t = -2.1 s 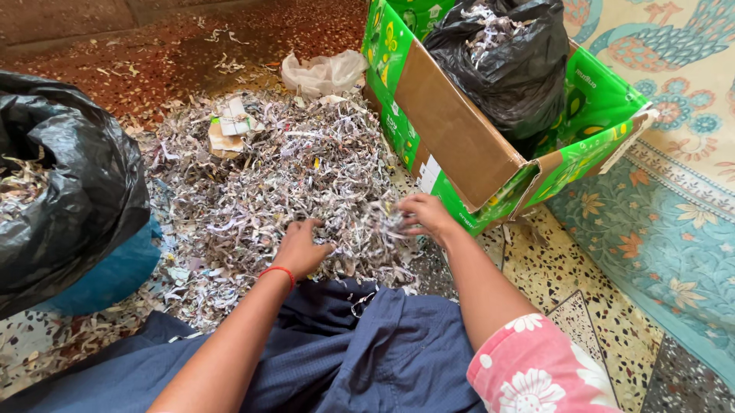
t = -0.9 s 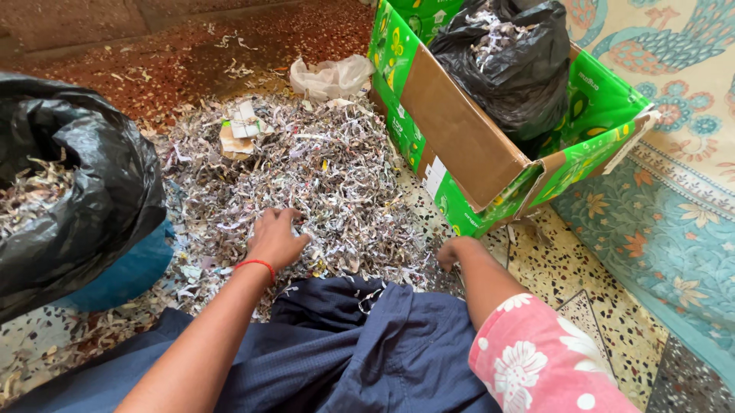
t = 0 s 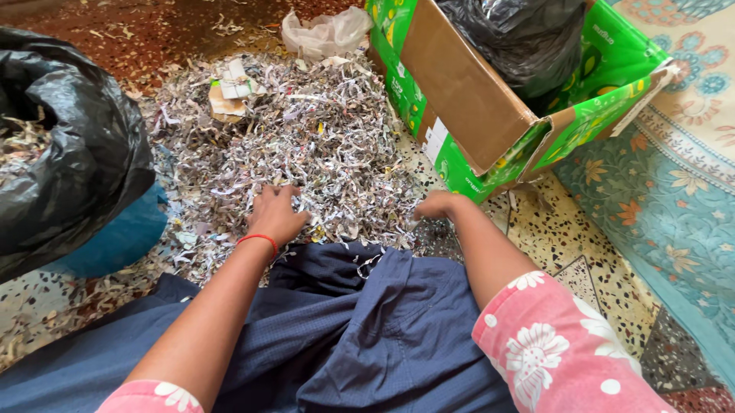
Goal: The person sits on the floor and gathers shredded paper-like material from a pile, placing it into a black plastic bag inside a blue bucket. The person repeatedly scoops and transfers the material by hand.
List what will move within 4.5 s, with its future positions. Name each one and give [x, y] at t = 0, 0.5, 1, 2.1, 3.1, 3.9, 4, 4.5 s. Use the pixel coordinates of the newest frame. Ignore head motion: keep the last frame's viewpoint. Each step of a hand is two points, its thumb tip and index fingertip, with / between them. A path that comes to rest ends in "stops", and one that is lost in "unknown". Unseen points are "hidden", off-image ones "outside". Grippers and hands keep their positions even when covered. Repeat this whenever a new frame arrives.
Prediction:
left hand: [305, 218]/[296, 192] [289, 227]/[258, 204] [266, 196]/[242, 173] [270, 228]/[244, 191] [254, 240]/[251, 223] [318, 217]/[303, 182] [318, 203]/[311, 187] [314, 225]/[316, 211]
right hand: [416, 220]/[423, 213] [333, 235]/[350, 189] [341, 183]/[362, 135] [302, 208]/[298, 198] [367, 174]/[373, 165] [357, 154]/[344, 141] [366, 132]/[345, 127] [416, 188]/[415, 178]

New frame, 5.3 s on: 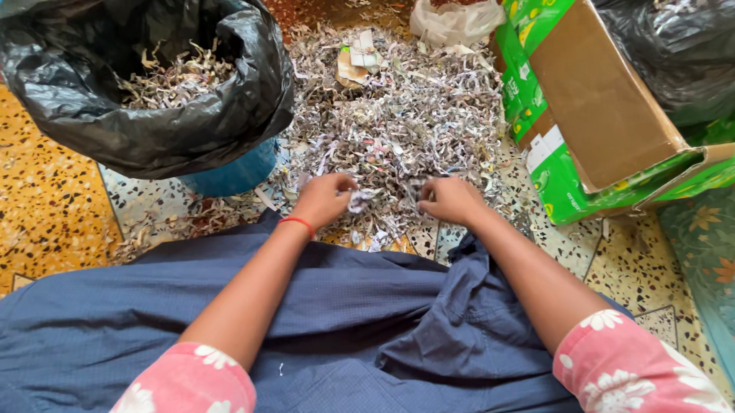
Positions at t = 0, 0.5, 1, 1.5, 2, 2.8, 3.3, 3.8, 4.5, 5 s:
bunch of shredded paper: hidden hidden [387, 179] [384, 162] [403, 143] [379, 178] [430, 102] [284, 2] [85, 61] [85, 61]
left hand: [347, 195]/[354, 187] [252, 205]/[213, 203] [383, 187]/[379, 166] [357, 169]/[361, 137] [383, 151]/[381, 141] [354, 175]/[362, 167] [385, 101]/[399, 89] [205, 7]/outside outside outside
right hand: [419, 206]/[425, 199] [381, 216]/[383, 201] [397, 180]/[398, 174] [409, 172]/[406, 158] [428, 146]/[419, 122] [407, 187]/[393, 165] [468, 131]/[455, 108] [342, 15]/outside outside outside

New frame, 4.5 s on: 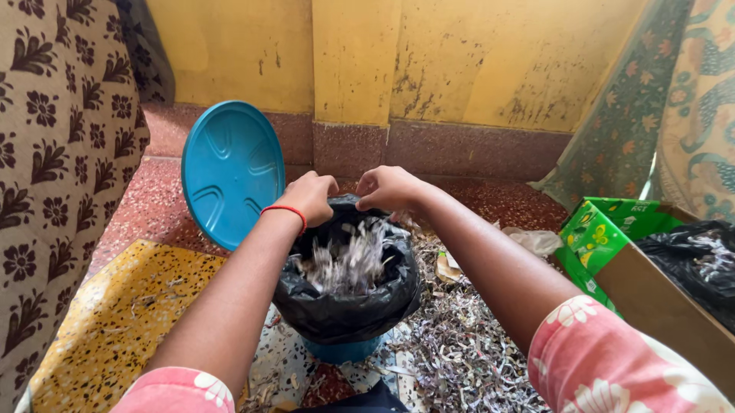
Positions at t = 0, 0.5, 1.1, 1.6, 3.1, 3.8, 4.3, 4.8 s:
bunch of shredded paper: hidden hidden hidden hidden [524, 313] [511, 305] [487, 340] [492, 328]
left hand: [325, 209]/[334, 193] [337, 217]/[335, 178] [395, 234]/[396, 189] [485, 275]/[489, 239] [500, 302]/[506, 291] [471, 296]/[474, 291] [475, 361]/[473, 315] [458, 323]/[463, 316]
right hand: [363, 208]/[363, 195] [369, 225]/[357, 189] [420, 252]/[423, 202] [513, 290]/[520, 247] [550, 322]/[537, 306] [548, 310]/[550, 297] [504, 368]/[490, 326] [535, 335]/[513, 316]

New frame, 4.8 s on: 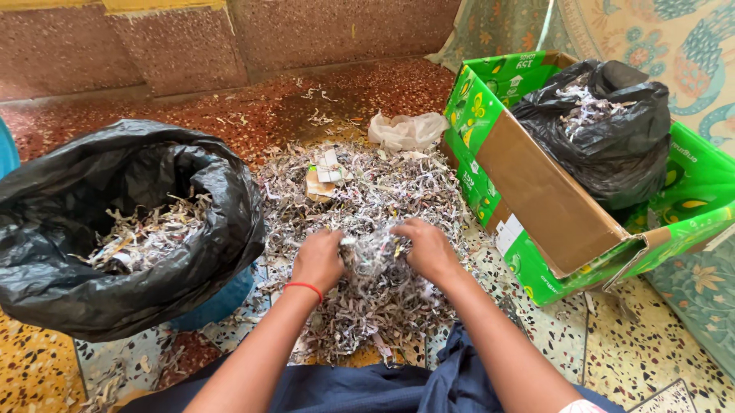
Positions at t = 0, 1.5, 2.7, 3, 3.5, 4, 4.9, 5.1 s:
bunch of shredded paper: [371, 251] [380, 194] [213, 142] [95, 87] [111, 157] [135, 234] stops
left hand: [332, 254]/[338, 245] [329, 208]/[334, 195] [40, 137]/[64, 126] outside [17, 167]/[28, 146] [35, 175]/[23, 130] [198, 172]/[156, 100] [273, 191]/[241, 127]
right hand: [419, 248]/[394, 232] [452, 207]/[413, 180] [280, 141]/[255, 116] [129, 55]/[86, 15] [110, 144]/[86, 127] [98, 156]/[63, 109] [234, 178]/[210, 91] [310, 189]/[298, 113]

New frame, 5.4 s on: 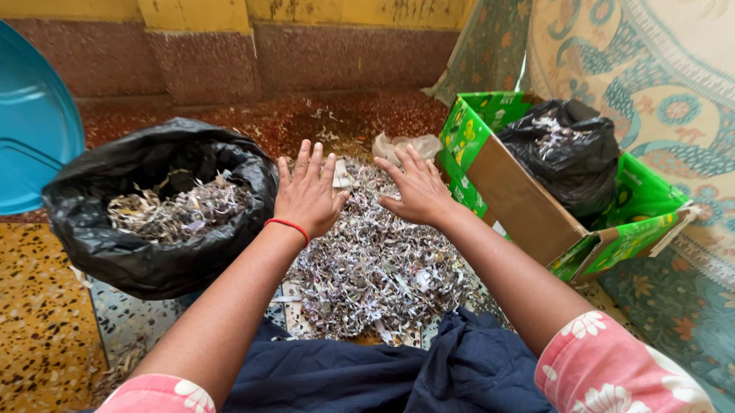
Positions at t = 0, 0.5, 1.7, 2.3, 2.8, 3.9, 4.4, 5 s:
bunch of shredded paper: hidden hidden [385, 208] [364, 247] [373, 228] [377, 227] [375, 245] [360, 268]
left hand: [347, 193]/[331, 154] [355, 247]/[342, 207] [345, 198]/[347, 185] [346, 260]/[343, 225] [333, 226]/[336, 218] [340, 202]/[350, 194] [338, 216]/[348, 207] [329, 275]/[341, 262]
right hand: [379, 203]/[378, 158] [379, 254]/[380, 216] [419, 203]/[418, 196] [380, 265]/[380, 228] [402, 218]/[397, 210] [412, 222]/[411, 211] [406, 229]/[411, 212] [389, 266]/[371, 257]

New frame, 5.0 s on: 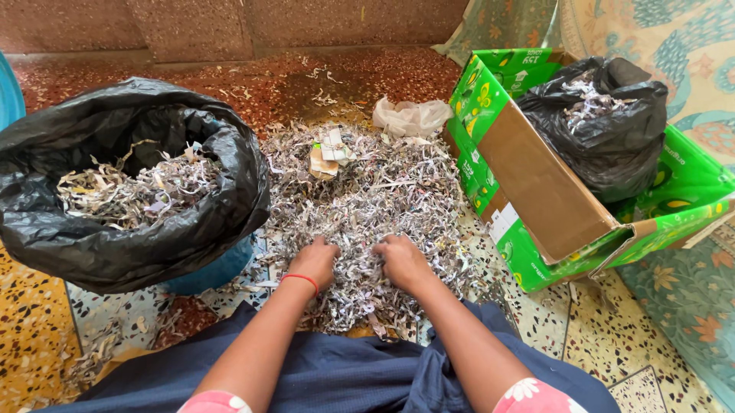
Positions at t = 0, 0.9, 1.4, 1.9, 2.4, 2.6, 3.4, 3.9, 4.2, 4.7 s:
bunch of shredded paper: [358, 262] [384, 182] [294, 132] outside outside [35, 105] [173, 199] [170, 195] [182, 202] [182, 202]
left hand: [323, 268]/[338, 253] [328, 146]/[348, 136] [201, 89]/[226, 81] outside outside outside [171, 219]/[171, 194] [161, 205]/[161, 187] [125, 187]/[110, 140] [136, 179]/[101, 113]
right hand: [392, 260]/[372, 248] [456, 173]/[414, 163] [380, 114]/[327, 102] outside [80, 53]/[26, 28] [103, 81]/[65, 55] [181, 211]/[170, 191] [186, 212]/[173, 184] [163, 193]/[133, 147] [143, 202]/[113, 134]

